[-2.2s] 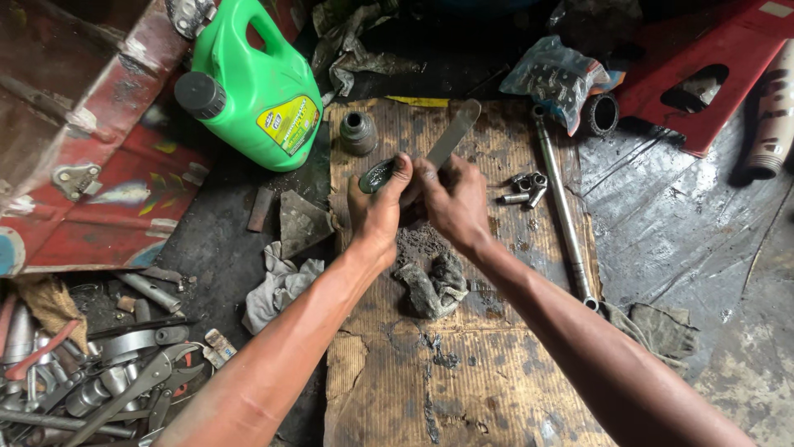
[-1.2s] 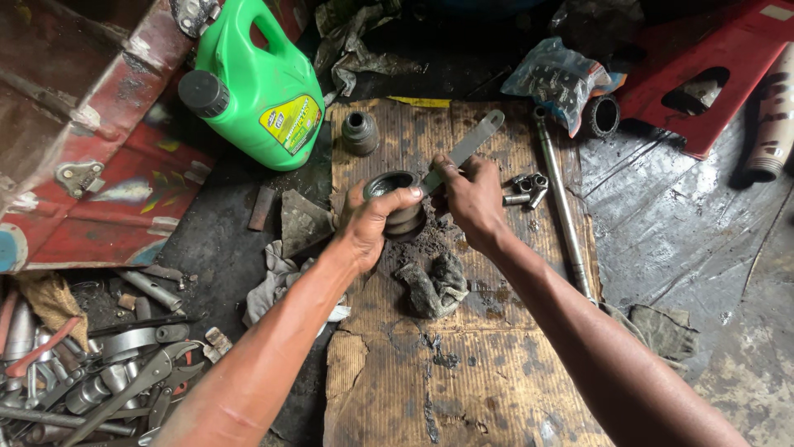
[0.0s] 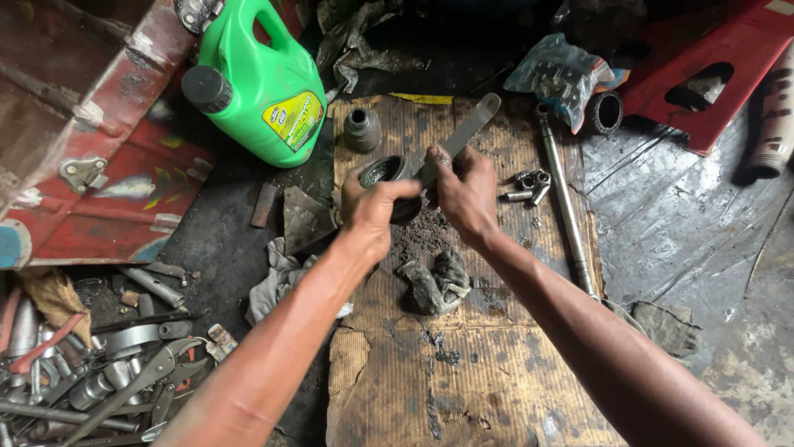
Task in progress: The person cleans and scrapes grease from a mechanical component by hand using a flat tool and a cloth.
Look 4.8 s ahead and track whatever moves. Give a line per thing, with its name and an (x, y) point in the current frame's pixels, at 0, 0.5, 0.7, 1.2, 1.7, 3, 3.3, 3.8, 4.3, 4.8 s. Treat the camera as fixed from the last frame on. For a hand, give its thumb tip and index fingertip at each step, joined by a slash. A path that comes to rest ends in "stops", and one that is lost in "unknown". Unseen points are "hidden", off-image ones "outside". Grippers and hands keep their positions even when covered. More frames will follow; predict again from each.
ribbed rubber CV boot: (391, 186) (387, 186) (387, 186) (401, 191) (393, 188) (394, 201) (392, 199) (372, 216) (375, 223) (367, 232)
flat metal scraper blade: (459, 138) (454, 134) (458, 132) (464, 134) (460, 133) (441, 131) (444, 136) (459, 179) (465, 177) (465, 187)
left hand: (414, 188)/(384, 164) (409, 174)/(367, 163) (410, 162)/(347, 172) (418, 199)/(412, 179) (406, 167)/(376, 176) (385, 163)/(371, 180) (380, 167)/(389, 179) (379, 198)/(376, 198) (398, 208)/(387, 205) (374, 233)/(376, 216)
right hand: (435, 149)/(434, 157) (422, 166)/(424, 160) (423, 164)/(424, 159) (435, 160)/(438, 154) (426, 166)/(427, 165) (424, 176)/(420, 170) (422, 178)/(420, 172) (446, 191)/(442, 196) (456, 192)/(454, 200) (457, 200)/(458, 210)

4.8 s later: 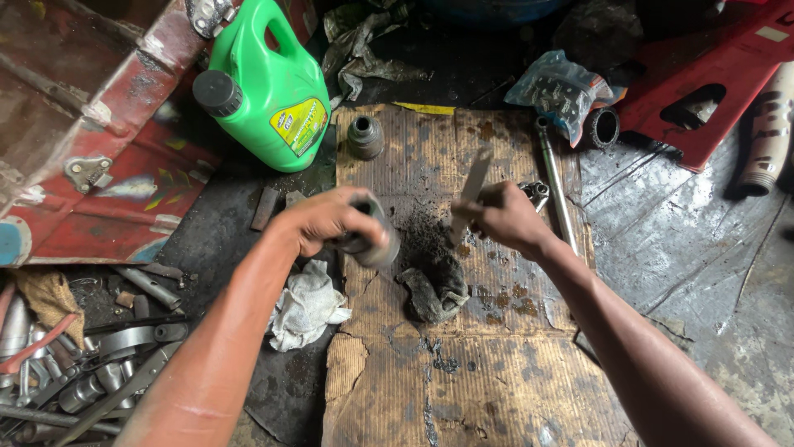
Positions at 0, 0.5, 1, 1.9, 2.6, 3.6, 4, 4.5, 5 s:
ribbed rubber CV boot: (371, 236) (383, 318) (417, 230) (413, 226) (402, 227) (395, 243) (388, 248) (376, 239) (395, 212)
flat metal scraper blade: (469, 195) (451, 235) (460, 187) (462, 191) (445, 194) (467, 194) (486, 217) (460, 248) (480, 177)
small greasy dark rag: (433, 291) (437, 295) (439, 222) (421, 189) (396, 196) (409, 207) (426, 225) (447, 258) (447, 258)
left hand: (379, 238)/(380, 221) (405, 336)/(432, 314) (430, 255)/(428, 218) (410, 199)/(405, 199) (412, 211)/(405, 203) (386, 212)/(392, 199) (399, 225)/(412, 213) (367, 226)/(370, 196) (413, 234)/(402, 169)
right hand: (460, 207)/(461, 217) (448, 247)/(451, 254) (449, 199)/(446, 210) (455, 193)/(446, 190) (447, 191)/(436, 188) (466, 201)/(452, 203) (485, 213)/(468, 210) (459, 254)/(457, 240) (469, 196)/(463, 197)

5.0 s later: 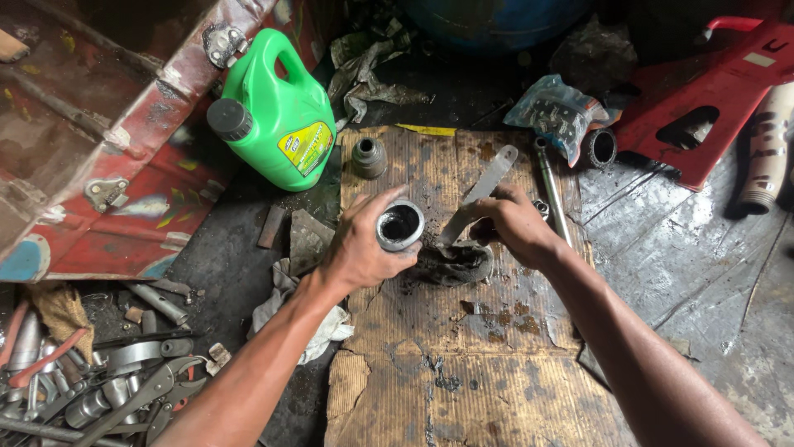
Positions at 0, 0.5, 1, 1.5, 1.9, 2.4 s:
flat metal scraper blade: (480, 192) (474, 307) stops
left hand: (415, 248)/(404, 186) (414, 254)/(401, 198) (424, 236)/(389, 175) (395, 208)/(398, 197) (397, 215)/(403, 212) (397, 212)/(405, 219)
right hand: (470, 211)/(464, 213) (458, 275)/(453, 264) (437, 218)/(428, 208) (434, 215)/(430, 204) (434, 217)/(416, 195) (429, 224)/(418, 200)

